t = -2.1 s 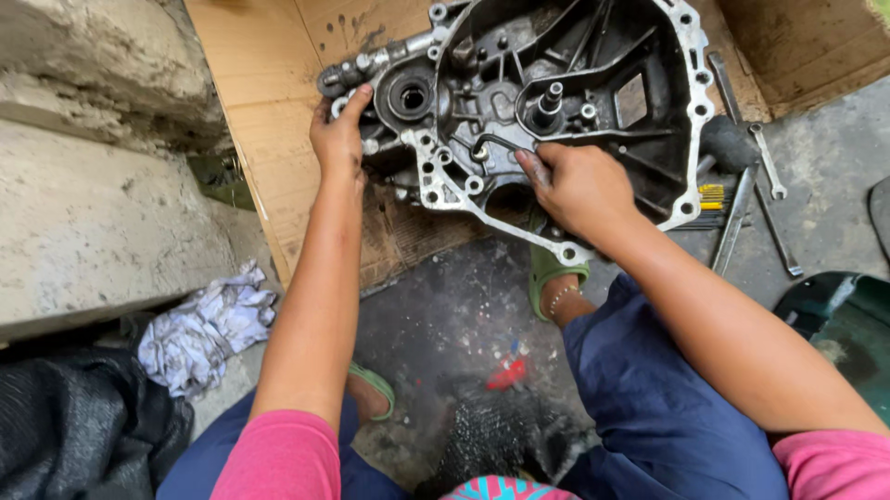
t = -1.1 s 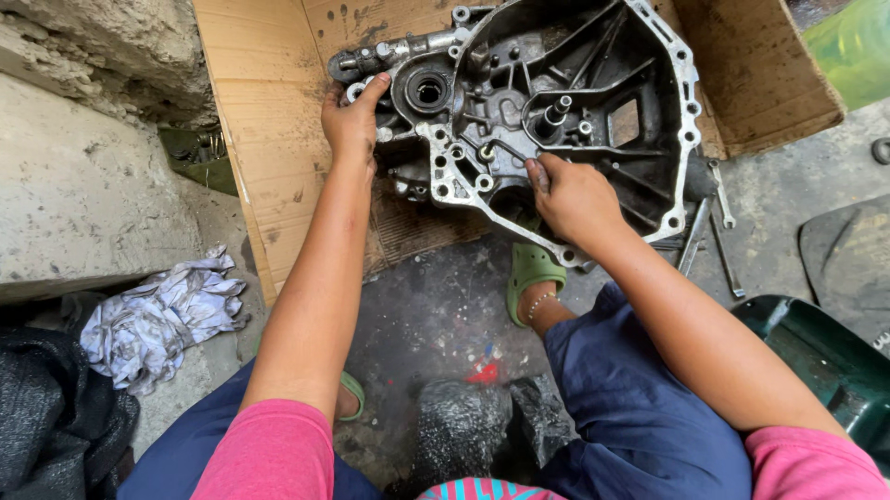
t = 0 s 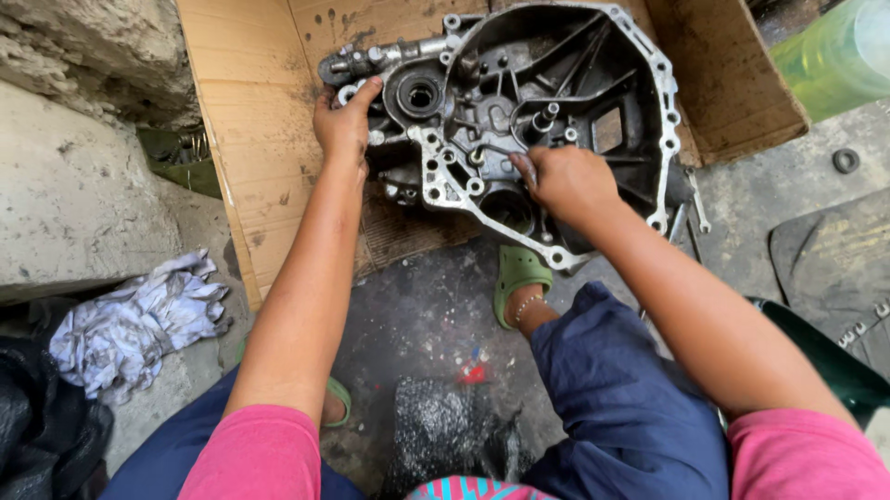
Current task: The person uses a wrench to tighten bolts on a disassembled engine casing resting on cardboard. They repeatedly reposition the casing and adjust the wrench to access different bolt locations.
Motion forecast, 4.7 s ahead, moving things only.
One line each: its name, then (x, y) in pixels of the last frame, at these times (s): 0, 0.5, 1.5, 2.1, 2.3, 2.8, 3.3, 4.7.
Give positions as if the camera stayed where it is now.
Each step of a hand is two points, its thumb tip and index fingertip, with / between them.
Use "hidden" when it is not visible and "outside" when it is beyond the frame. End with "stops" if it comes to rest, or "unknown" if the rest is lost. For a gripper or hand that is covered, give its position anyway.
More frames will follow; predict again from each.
black L-shaped hex wrench: (513, 154) (513, 159) (506, 151) (530, 144) stops
left hand: (377, 74)/(338, 77) (376, 74)/(342, 75) (571, 252)/(514, 229) (620, 243)/(565, 206) (622, 243)/(570, 210) (632, 237)/(589, 203) (635, 236)/(581, 210) (632, 229)/(585, 213)
right hand: (511, 161)/(535, 176) (510, 163)/(532, 180) (522, 156)/(531, 150) (548, 152)/(557, 137) (546, 153)/(560, 145) (541, 138)/(561, 134) (533, 161)/(535, 79) (549, 136)/(530, 101)

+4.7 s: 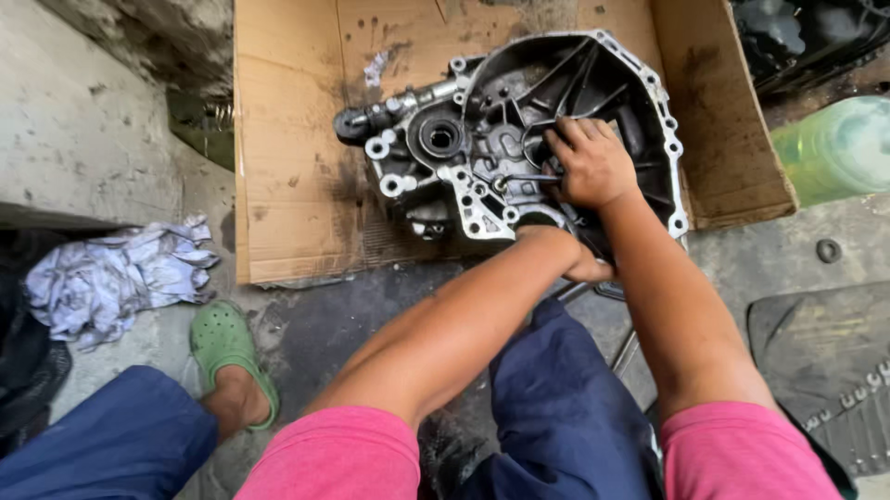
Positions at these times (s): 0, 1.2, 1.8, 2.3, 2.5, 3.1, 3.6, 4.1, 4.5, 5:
metal engine casing: (528, 143) (516, 144) (558, 167) (551, 150) (553, 151) (539, 143) (541, 146) (539, 143) (532, 142) (537, 126)
black L-shaped hex wrench: (545, 178) (541, 176) (559, 205) (551, 174) (552, 176) (539, 166) (537, 166) (536, 164) (532, 159) (533, 150)
left hand: (625, 271)/(583, 250) (619, 281)/(573, 259) (558, 332)/(525, 285) (547, 294)/(509, 238) (551, 297)/(514, 241) (554, 284)/(556, 265) (545, 291)/(531, 225) (547, 299)/(510, 235) (543, 285)/(509, 238) (550, 278)/(511, 225)
right hand: (561, 172)/(549, 137) (568, 186)/(591, 160) (576, 225)/(608, 212) (564, 199)/(600, 188) (557, 193)/(599, 156) (546, 147)/(576, 132) (542, 150)/(579, 132) (527, 179)/(576, 135) (533, 175)/(567, 130) (537, 168)/(567, 123)

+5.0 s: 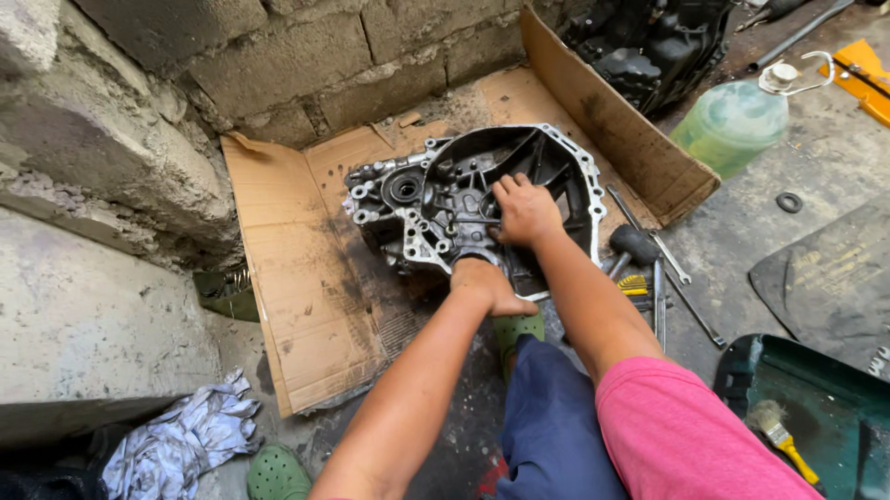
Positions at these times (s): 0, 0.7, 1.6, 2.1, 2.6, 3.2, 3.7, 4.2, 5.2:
metal engine casing: (477, 203) (484, 202) (486, 205) (481, 208) (485, 208) (499, 203) (495, 196) (504, 215) (505, 217)
black L-shaped hex wrench: (483, 221) (491, 223) (498, 225) (493, 228) (497, 226) (509, 221) (499, 216) (494, 230) (498, 232)
left hand: (535, 314)/(490, 284) (558, 305)/(510, 288) (576, 299)/(531, 287) (574, 291)/(526, 282) (454, 240)/(425, 220) (489, 235)/(468, 218) (551, 290)/(502, 262) (551, 301)/(508, 281) (558, 303)/(514, 285)
right hand: (492, 233)/(499, 192) (501, 236)/(499, 200) (511, 232)/(499, 201) (505, 233)/(484, 199) (506, 231)/(490, 196) (510, 226)/(512, 189) (504, 231)/(506, 193) (493, 231)/(519, 241) (497, 233)/(526, 247)

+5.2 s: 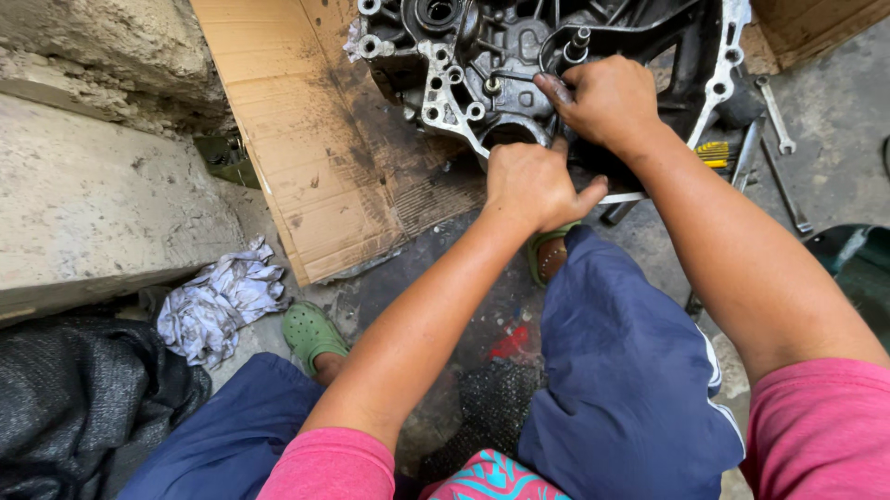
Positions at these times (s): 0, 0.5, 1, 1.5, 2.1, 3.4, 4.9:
metal engine casing: (549, 56) (550, 45) (552, 43) (552, 43) (554, 37) (558, 31) (556, 41)
black L-shaped hex wrench: (538, 79) (539, 77) (548, 75) (546, 79) (541, 88) (579, 96) (570, 82)
left hand: (605, 183)/(552, 155) (612, 186)/(556, 175) (620, 171)/(575, 175) (623, 167)/(583, 164) (478, 145)/(448, 31) (553, 169)/(475, 69) (541, 172)/(473, 69)
right hand: (536, 80)/(575, 101) (547, 77)/(563, 102) (555, 80)/(566, 101) (554, 83)/(573, 109) (545, 93)/(561, 119) (590, 105)/(610, 118) (573, 87)/(597, 84)

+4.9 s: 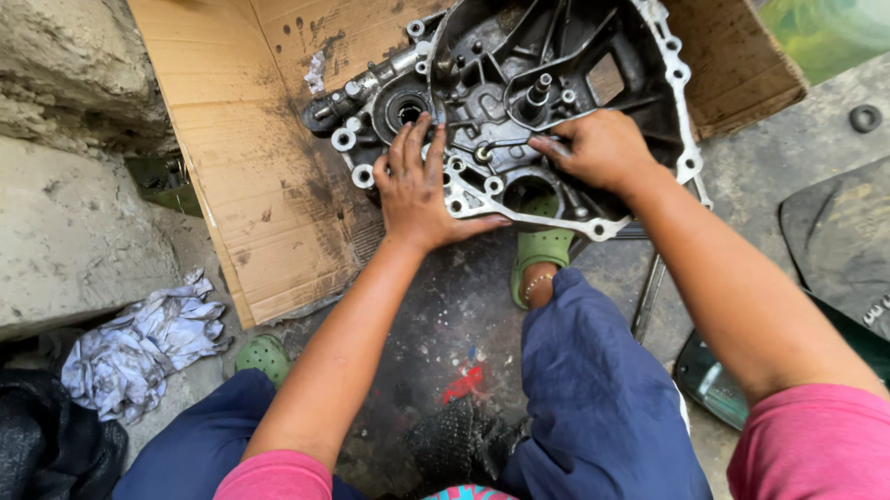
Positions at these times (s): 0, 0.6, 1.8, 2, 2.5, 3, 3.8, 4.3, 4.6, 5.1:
metal engine casing: (517, 106) (509, 101) (510, 105) (509, 102) (507, 105) (514, 106) (504, 96) (498, 97) (502, 96) (506, 100)
black L-shaped hex wrench: (528, 142) (515, 134) (517, 126) (514, 123) (514, 132) (521, 134) (514, 118) (515, 119) (516, 120) (524, 121)
left hand: (500, 224)/(439, 124) (466, 218)/(434, 97) (466, 211)/(429, 91) (468, 213)/(427, 102) (523, 207)/(495, 185) (530, 214)/(502, 193) (608, 218)/(591, 208) (590, 250)/(522, 206) (602, 230)/(532, 197) (621, 223)/(542, 207)
right hand: (532, 148)/(552, 145) (517, 141)/(549, 149) (510, 144)/(557, 132) (510, 135)/(550, 136) (511, 138)/(562, 154) (522, 144)/(577, 153) (530, 125)/(556, 105) (529, 116)/(550, 104) (532, 111)/(549, 70) (537, 120)/(539, 71)

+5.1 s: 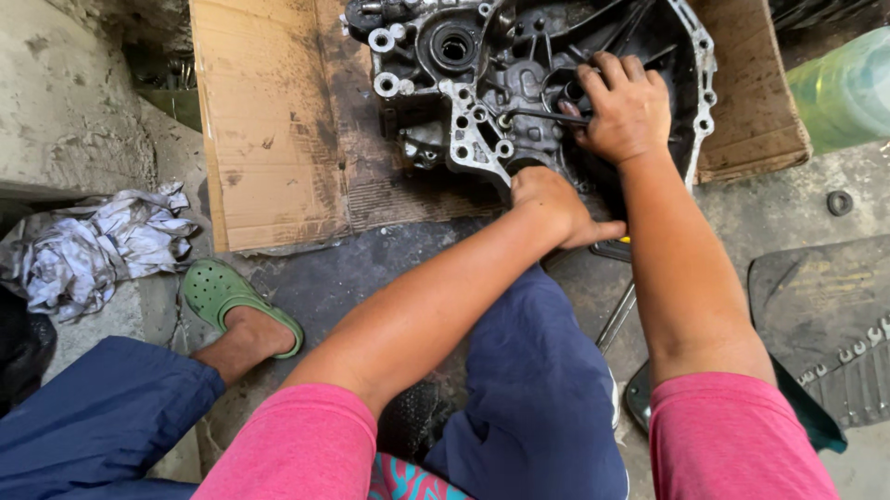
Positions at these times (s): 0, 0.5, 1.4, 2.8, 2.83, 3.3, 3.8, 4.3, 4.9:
metal engine casing: (547, 90) (548, 89) (539, 73) (559, 96) (556, 96) (561, 93) (562, 78) (549, 72) (556, 77)
black L-shaped hex wrench: (556, 117) (559, 120) (555, 112) (551, 121) (550, 121) (551, 116) (542, 101) (527, 87) (536, 96)
left hand: (626, 234)/(552, 205) (632, 233)/(561, 212) (646, 210)/(577, 198) (556, 254)/(540, 214) (556, 255)/(543, 222) (549, 240)/(540, 230) (555, 253)/(541, 226) (543, 227)/(507, 130) (525, 188)/(491, 150)
right hand: (569, 119)/(584, 71) (571, 106)/(587, 75) (574, 124)/(573, 48) (626, 157)/(635, 156) (626, 157)/(634, 156) (622, 157)/(631, 154) (533, 108)/(591, 62) (526, 105)/(559, 72) (536, 119)/(570, 76)

